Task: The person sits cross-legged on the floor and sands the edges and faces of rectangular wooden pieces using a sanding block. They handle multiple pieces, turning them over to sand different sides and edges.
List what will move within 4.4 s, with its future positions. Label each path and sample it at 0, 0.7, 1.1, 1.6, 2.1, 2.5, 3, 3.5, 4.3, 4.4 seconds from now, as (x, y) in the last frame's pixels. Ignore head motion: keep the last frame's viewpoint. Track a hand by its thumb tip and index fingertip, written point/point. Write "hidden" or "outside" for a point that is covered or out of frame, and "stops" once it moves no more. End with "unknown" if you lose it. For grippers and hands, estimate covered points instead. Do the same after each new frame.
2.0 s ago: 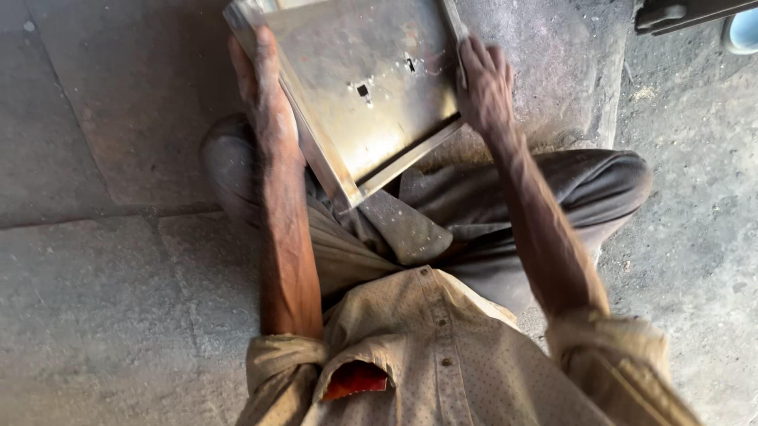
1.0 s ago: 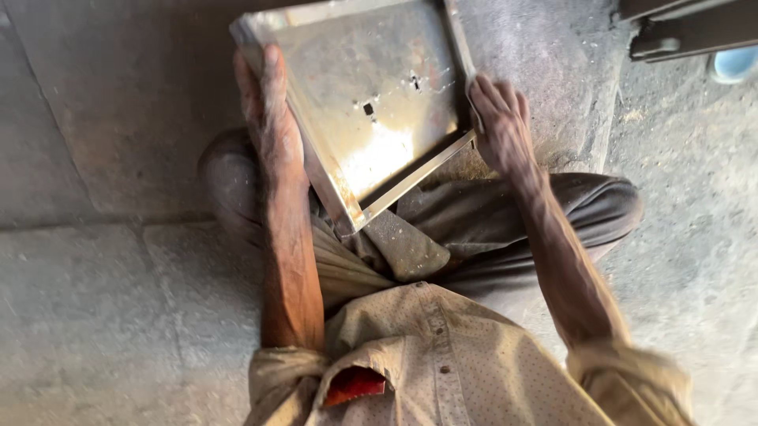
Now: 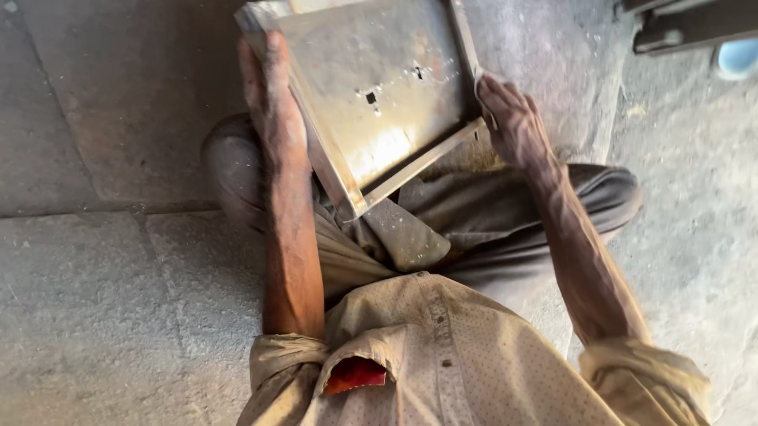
gray sandpaper piece: (484, 101) (483, 128) (476, 114) (468, 97) (468, 55) (410, 33) (411, 27) (427, 17) (408, 26) (366, 50)
left hand: (273, 54)/(246, 33) (273, 54)/(249, 27) (273, 66)/(245, 35) (268, 61)/(240, 29) (275, 68)/(258, 32) (276, 67)/(264, 44) (282, 65)/(274, 41) (281, 71)/(268, 50) (262, 69)/(254, 45) (264, 67)/(259, 48)
right hand: (487, 109)/(481, 86) (483, 125)/(483, 100) (506, 130)/(491, 113) (466, 97)/(470, 67) (475, 66)/(466, 47) (408, 20)/outside (405, 14)/outside (400, 13)/outside (395, 34)/(380, 21) (377, 45)/(358, 33)

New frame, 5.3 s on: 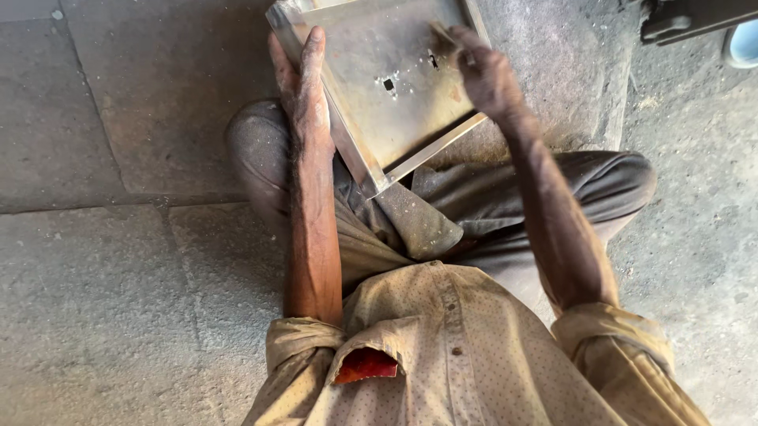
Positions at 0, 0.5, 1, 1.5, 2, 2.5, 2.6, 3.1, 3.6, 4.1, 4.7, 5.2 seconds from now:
rectangular metal panel with one red face and two holes: (393, 80) (390, 86) (393, 85) (393, 76) (393, 80) (434, 88) (450, 94) (546, 121) (525, 111) (514, 112) (553, 127) (562, 129)
gray sandpaper piece: (443, 38) (442, 53) (387, 65) (370, 81) (403, 137) (510, 156) (479, 159) (460, 187) (427, 210) (454, 161) (519, 183) (448, 179)
left hand: (317, 42)/(273, 38) (316, 45)/(285, 23) (314, 37)/(279, 12) (313, 33)/(294, 13) (309, 31)/(283, 4) (401, 71)/(371, 5) (428, 88)/outside (493, 154)/(520, 87) (492, 141)/(497, 47) (492, 121)/(493, 24) (510, 150)/(539, 56) (513, 149)/(545, 58)
right hand: (459, 51)/(449, 32) (458, 72)/(448, 53) (417, 83)/(396, 66) (401, 102)/(380, 97) (427, 134)/(412, 134) (526, 172)/(505, 154) (505, 185)/(478, 169) (444, 185)/(431, 155) (446, 205)/(415, 177) (455, 176)/(437, 154) (536, 166)/(509, 146) (464, 165)/(454, 146)

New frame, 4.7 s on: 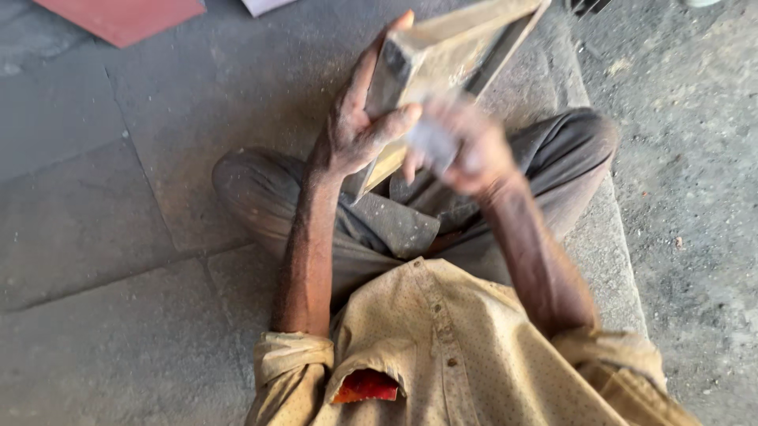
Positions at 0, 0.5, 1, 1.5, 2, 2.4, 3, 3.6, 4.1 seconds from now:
rectangular metal panel with one red face and two holes: (441, 83) (450, 81) (431, 77) (431, 116) (420, 105) (431, 100) (419, 97) (406, 108) (403, 105)
gray sandpaper piece: (434, 140) (404, 162) (428, 98) (498, 75) (467, 124) (455, 52) (444, 86) (440, 65) (422, 106)
left hand: (417, 115)/(396, 34) (421, 114)/(401, 33) (397, 116)/(373, 39) (391, 172)/(372, 106) (380, 146)/(345, 82) (394, 164)/(357, 95) (378, 151)/(339, 88) (371, 149)/(327, 85) (356, 136)/(313, 75)
right hand: (442, 120)/(411, 112) (410, 146)/(400, 134) (448, 100)/(427, 83) (516, 76)/(500, 62) (470, 125)/(475, 111) (459, 63)/(470, 44) (447, 76)/(453, 70) (440, 79)/(448, 59) (426, 109)/(436, 90)

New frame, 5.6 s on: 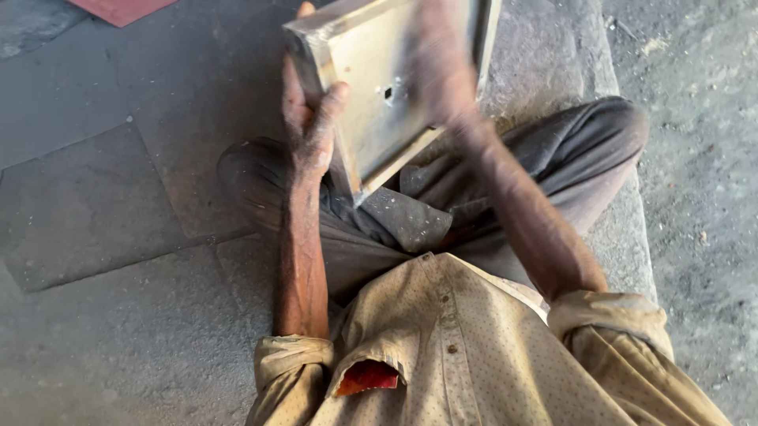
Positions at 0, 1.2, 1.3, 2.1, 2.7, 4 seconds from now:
rectangular metal panel with one red face and two holes: (397, 80) (395, 71) (400, 74) (392, 74) (383, 67) (397, 72)
gray sandpaper piece: hidden hidden hidden (394, 41) (390, 37) (443, 54)
left hand: (340, 95)/(298, 31) (345, 89)/(305, 39) (348, 92)/(307, 40) (349, 88)/(309, 29) (340, 85)/(290, 20) (336, 71)/(291, 15)
right hand: (402, 56)/(405, 3) (408, 81)/(415, 81) (424, 64)/(417, 69) (390, 82)/(408, 46) (392, 72)/(411, 29) (438, 76)/(449, 39)

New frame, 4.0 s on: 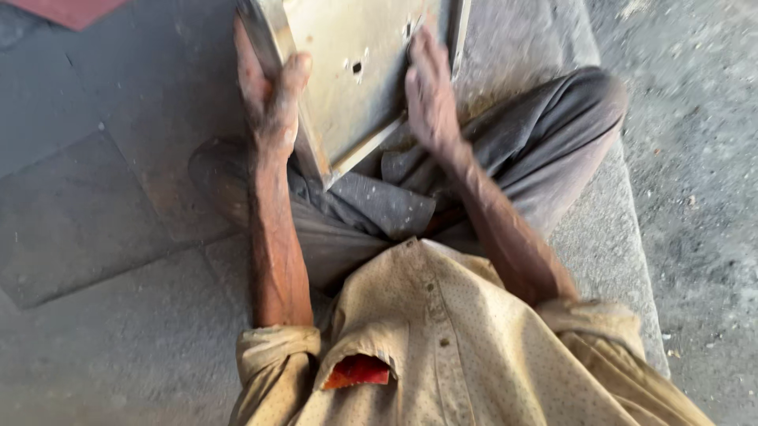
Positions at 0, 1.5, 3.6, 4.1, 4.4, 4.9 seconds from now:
rectangular metal panel with one red face and two holes: (365, 59) (349, 62) (353, 74) (347, 75) (344, 73) (329, 98)
gray sandpaper piece: (417, 38) (370, 107) hidden (380, 124) (358, 145) (483, 44)
left hand: (301, 61)/(249, 7) (286, 45)/(275, 13) (313, 94)/(265, 43) (274, 87)/(238, 64) (267, 88)/(230, 65) (258, 115)/(217, 117)
right hand: (413, 61)/(421, 22) (365, 127)/(351, 97) (373, 13)/outside (389, 125)/(372, 96) (386, 178)/(372, 156) (492, 47)/(495, 24)

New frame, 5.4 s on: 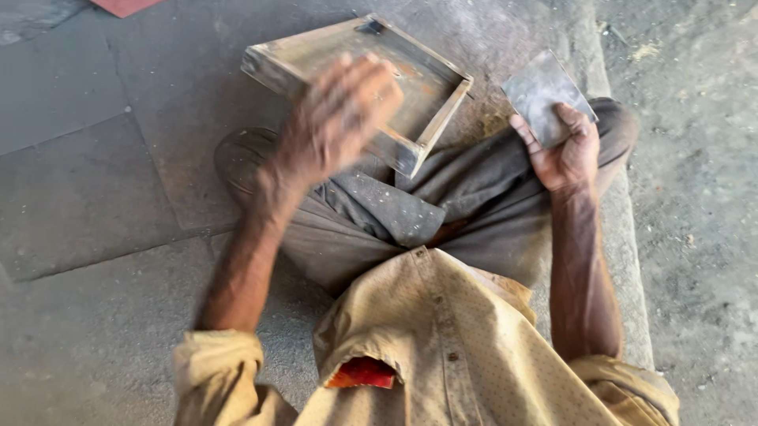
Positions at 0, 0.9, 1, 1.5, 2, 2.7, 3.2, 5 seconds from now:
rectangular metal panel with one red face and two holes: (365, 85) (380, 84) (378, 87) (408, 47) (438, 4) (395, 4) outside (414, 23)
gray sandpaper piece: (547, 97) (535, 98) (531, 91) hidden hidden hidden hidden hidden
left hand: (373, 115)/(397, 92) (313, 92)/(312, 95) (311, 97)/(310, 92) (282, 109)/(317, 84) (296, 66)/(342, 25) (294, 52)/(324, 6) (174, 4)/outside (285, 68)/(328, 49)
right hand: (563, 110)/(558, 105) (561, 88)/(565, 70) (546, 94)/(555, 72) outside outside (574, 12)/outside outside unknown

